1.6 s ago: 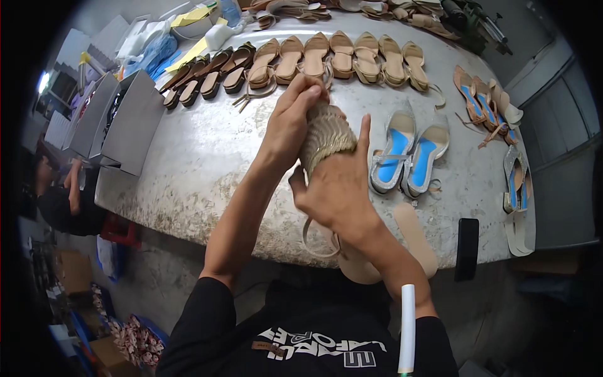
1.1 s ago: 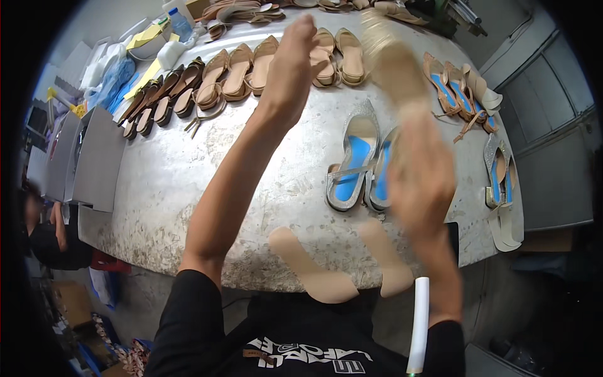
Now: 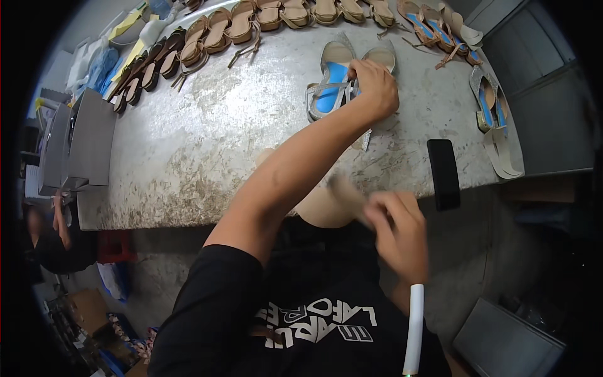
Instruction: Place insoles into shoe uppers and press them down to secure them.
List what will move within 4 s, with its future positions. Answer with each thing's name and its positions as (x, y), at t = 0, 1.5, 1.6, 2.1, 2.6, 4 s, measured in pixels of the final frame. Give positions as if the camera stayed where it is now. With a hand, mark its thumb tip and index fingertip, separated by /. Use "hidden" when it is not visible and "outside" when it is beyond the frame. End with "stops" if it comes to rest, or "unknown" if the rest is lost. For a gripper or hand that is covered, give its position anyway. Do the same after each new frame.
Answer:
silver slingback shoe: (377, 80) (255, 175) (254, 180) (243, 174) (260, 182) (248, 159)
beige insole: (351, 196) (307, 199) (304, 192) (276, 176) (268, 174) (249, 149)
left hand: (392, 93)/(372, 69) (218, 132)/(243, 123) (211, 133)/(247, 121) (206, 137)/(266, 144) (250, 144)/(255, 130) (232, 149)/(249, 130)
right hand: (378, 208)/(379, 197) (330, 226)/(324, 194) (325, 218)/(319, 185) (296, 196)/(287, 163) (283, 209)/(280, 184) (236, 213)/(240, 160)

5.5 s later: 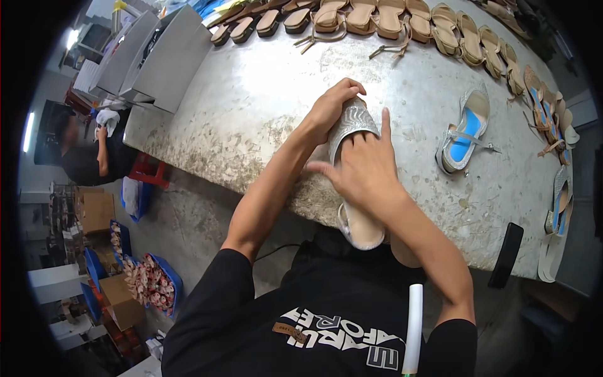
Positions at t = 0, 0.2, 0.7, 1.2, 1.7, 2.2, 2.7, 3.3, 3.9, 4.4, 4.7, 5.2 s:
silver slingback shoe: (358, 165) (363, 163) (416, 148) (512, 171) stops
silver slingback shoe: (464, 130) (464, 130) (464, 130) (464, 130) (464, 130) (464, 130) (462, 128) (391, 209) (372, 188) (375, 187) (382, 198) (391, 203)
beige insole: (363, 215) (370, 218) (417, 162) (514, 177) stops
beige insole: (403, 250) (403, 250) (393, 227) (385, 210) (386, 237) (455, 284) (462, 285) (459, 262) (423, 225) (397, 209) (392, 203) (395, 212)
left hand: (357, 89)/(363, 93) (358, 88)/(368, 93) (394, 61)/(403, 60) (396, 101)/(388, 88) (355, 163)/(352, 168) (474, 193)/(468, 187) (458, 153)/(432, 118) (356, 167)/(391, 132) (327, 121)/(368, 113) (345, 129)/(375, 122) (383, 153)/(383, 137) (384, 152)/(393, 138)
right hand: (312, 170)/(352, 129) (313, 151)/(357, 127) (399, 241)/(416, 212) (387, 234)/(405, 215) (401, 237)/(414, 229) (457, 288)/(456, 278) (477, 294)/(469, 284) (437, 299)/(461, 266) (420, 258)/(425, 219) (401, 234)/(404, 192) (399, 232)/(400, 192) (381, 297)/(417, 241)

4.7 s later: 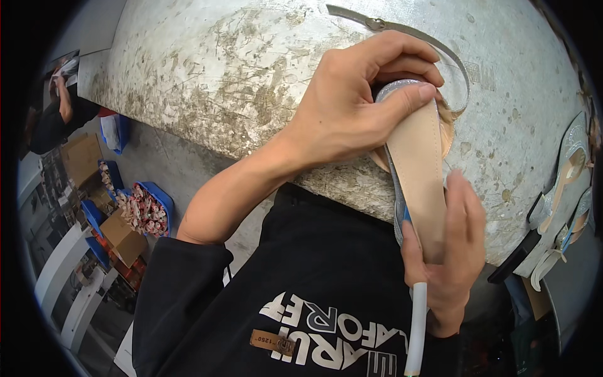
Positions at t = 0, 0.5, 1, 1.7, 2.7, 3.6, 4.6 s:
silver slingback shoe: (563, 177) (563, 177) (563, 177) (563, 177) (563, 177) (563, 177) (580, 168)
silver slingback shoe: (411, 174) (431, 195) (424, 183) (467, 156) (478, 130) (525, 161) (553, 126)
beige insole: (563, 184) (563, 184) (563, 184) (563, 184) (563, 184) (563, 184) (580, 173)
beige insole: (420, 172) (422, 193) (419, 180) (456, 131) (461, 95) (430, 217) (535, 109)
left hand: (429, 94)/(434, 64) (430, 93)/(451, 72) (297, 116)/(277, 76) unknown
right hand: (420, 221)/(442, 173) (374, 325)/(443, 260) (399, 329)/(453, 304) (376, 208)/(454, 154) (367, 162)/(448, 104) (399, 68)/(494, 21) (556, 173)/(567, 162)

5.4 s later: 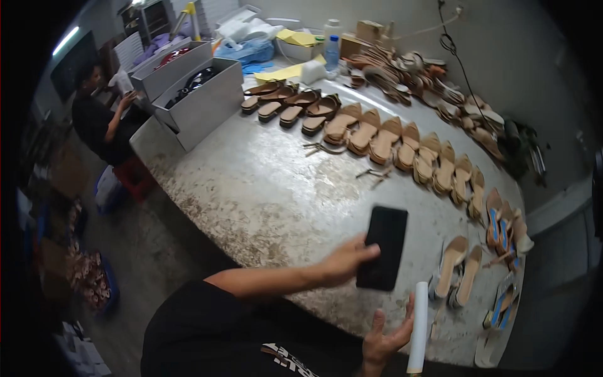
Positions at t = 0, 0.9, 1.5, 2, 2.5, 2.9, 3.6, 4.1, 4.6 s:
black smartphone: (383, 248) (329, 84) hidden hidden hidden hidden hidden hidden hidden
rhinestone pointed mule: (507, 309) (507, 309) (507, 309) (507, 309) (508, 315) (490, 321) (338, 219) (333, 239) (333, 239)
rhinestone pointed mule: (497, 307) (497, 307) (497, 307) (497, 307) (497, 307) (496, 294) (344, 185) (333, 211) (333, 211)
beige insole: (488, 349) (488, 349) (477, 361) (392, 308) (399, 296) (399, 296) (399, 296) (422, 348) (369, 316)
beige insole: hidden hidden (486, 358) (379, 302) (393, 287) (393, 287) (393, 287) (378, 306) (389, 288)
left hand: (378, 246)/(387, 239) (327, 87)/(327, 76) (424, 298)/(449, 297) (415, 185)/(410, 180) (425, 320)/(438, 314) (494, 310)/(495, 298) (330, 203)/(332, 192) (373, 308)/(383, 289) (352, 285)/(370, 266)
right hand: (376, 311)/(414, 299) (369, 299)/(385, 289) (486, 374)/outside (361, 349)/(374, 336) (517, 312)/(517, 317) (482, 345)/(480, 338) (396, 312)/(416, 303) (429, 345)/(432, 345) (350, 336)/(363, 332)

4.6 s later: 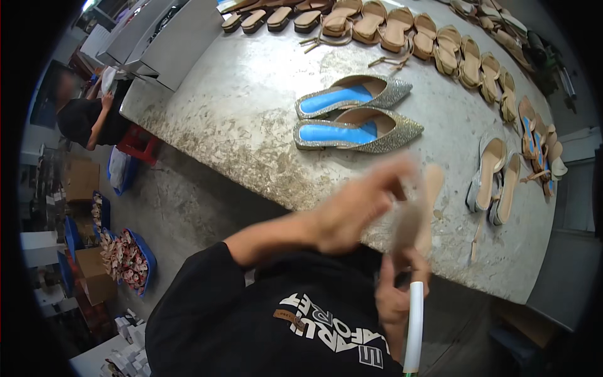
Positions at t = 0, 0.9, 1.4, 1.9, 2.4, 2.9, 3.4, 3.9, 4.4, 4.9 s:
rhinestone pointed mule: (356, 133) (345, 194) (340, 180) (333, 177) (340, 184) (353, 188) (328, 178) (354, 189) (350, 170) (337, 163)
beige insole: (407, 231) (393, 222) (399, 246) (354, 176) (351, 176) (354, 186) (341, 181) (354, 179) (360, 170) (345, 242)
left hand: (386, 190)/(407, 163) (349, 179)/(374, 157) (308, 111)/(328, 110) (290, 109)/(334, 108) (338, 136)/(340, 117) (340, 137)/(346, 122) (276, 147)/(273, 124) (342, 152)/(351, 136) (324, 163)/(367, 167) (331, 112)/(345, 96)
right hand: (387, 258)/(402, 253) (381, 260)/(412, 221) (398, 268)/(406, 236) (360, 196)/(362, 161) (357, 195)/(359, 160) (336, 261)/(372, 212) (354, 273)/(394, 223) (339, 241)/(341, 214) (320, 221)/(340, 182) (314, 183)/(326, 166)

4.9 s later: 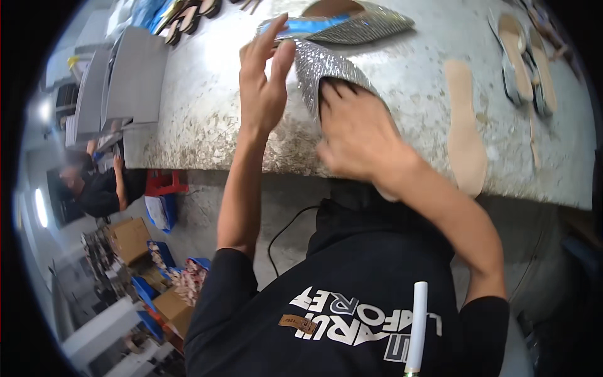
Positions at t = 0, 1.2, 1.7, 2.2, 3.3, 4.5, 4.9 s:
rhinestone pointed mule: (339, 104) (419, 13) stops
rhinestone pointed mule: (339, 25) (339, 25) (339, 25) (345, 101) (384, 137) (336, 120) (326, 109)
beige insole: (386, 191) (423, 19) stops
beige insole: (464, 127) (461, 124) (339, 200) (447, 172) (354, 110) (326, 115) (318, 105)
left hand: (296, 52)/(303, 28) (357, 159)/(335, 112) (292, 181)/(316, 135) (273, 29)/(282, 24) (338, 73)/(332, 45) (324, 170)/(295, 145) (332, 165)/(301, 97)
right hand: (321, 138)/(328, 113) (458, 117)/(476, 102) (364, 207)/(383, 206) (445, 217)/(454, 178) (392, 146)/(388, 111) (373, 173)/(362, 146) (351, 159)/(333, 124)

